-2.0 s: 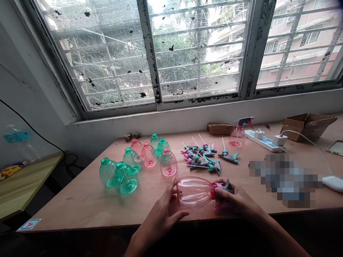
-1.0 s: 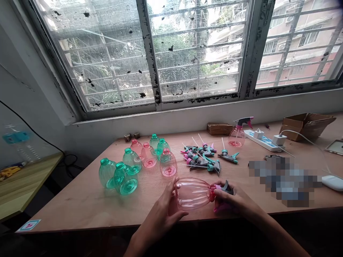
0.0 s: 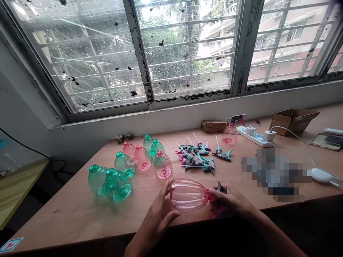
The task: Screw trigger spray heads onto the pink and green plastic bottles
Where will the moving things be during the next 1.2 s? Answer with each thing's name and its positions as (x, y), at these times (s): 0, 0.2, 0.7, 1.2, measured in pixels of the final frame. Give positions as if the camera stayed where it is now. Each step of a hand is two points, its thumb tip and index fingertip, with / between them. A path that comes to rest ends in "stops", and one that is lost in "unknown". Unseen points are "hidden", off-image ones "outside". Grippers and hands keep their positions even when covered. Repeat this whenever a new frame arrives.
pink bottle with spray head: (192, 196) (192, 192) (193, 191) (197, 190)
left hand: (177, 210)/(170, 181) (177, 209)/(171, 182) (176, 204)/(173, 184) (179, 207)/(182, 199)
right hand: (208, 191)/(212, 205) (209, 188)/(207, 193) (209, 187)/(210, 193) (212, 181)/(213, 185)

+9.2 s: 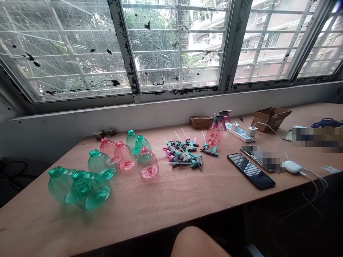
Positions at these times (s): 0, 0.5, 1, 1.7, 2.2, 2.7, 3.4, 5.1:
pink plastic bottle: (148, 164) (148, 164) (148, 164) (160, 172) (163, 174) (176, 165) (152, 183) (176, 195)
pink and grey trigger spray head: hidden hidden hidden (173, 154) (171, 144) (206, 169) (216, 174) (206, 194)

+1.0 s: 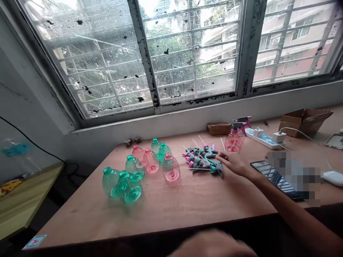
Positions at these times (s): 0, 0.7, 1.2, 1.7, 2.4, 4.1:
pink plastic bottle: (171, 168) (181, 176) (185, 177) (197, 170) (176, 185) (198, 198)
pink and grey trigger spray head: hidden (193, 159) (192, 150) (227, 174) (238, 179) (229, 197)
left hand: outside (183, 191)/(175, 175) (185, 197)/(178, 182) (184, 189)/(173, 173) (176, 189)/(167, 182) (188, 211)/(181, 181)
right hand: (215, 156)/(218, 163) (191, 166)/(192, 164) (192, 149)/(189, 146) (223, 179)/(223, 170) (228, 176)/(229, 172) (219, 204)/(213, 193)

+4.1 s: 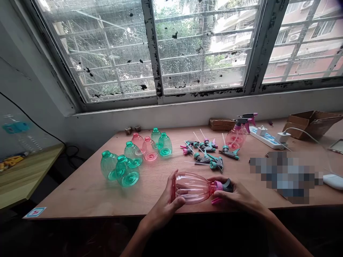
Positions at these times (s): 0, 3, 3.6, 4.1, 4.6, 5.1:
pink plastic bottle: (193, 188) (195, 181) (195, 175) (193, 173) (187, 174) (189, 177)
pink and grey trigger spray head: (224, 188) (222, 178) (223, 178) (224, 177) (218, 180) (220, 185)
right hand: (213, 194)/(208, 183) (212, 179)/(214, 176) (213, 175)/(216, 173) (215, 176)/(216, 172) (209, 179)/(210, 172) (210, 185)/(210, 183)

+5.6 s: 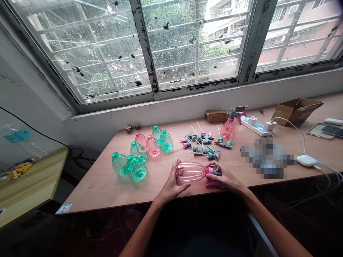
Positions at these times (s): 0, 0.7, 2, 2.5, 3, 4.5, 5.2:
left hand: (191, 185)/(179, 159) (190, 181)/(178, 158) (189, 180)/(177, 158) stops

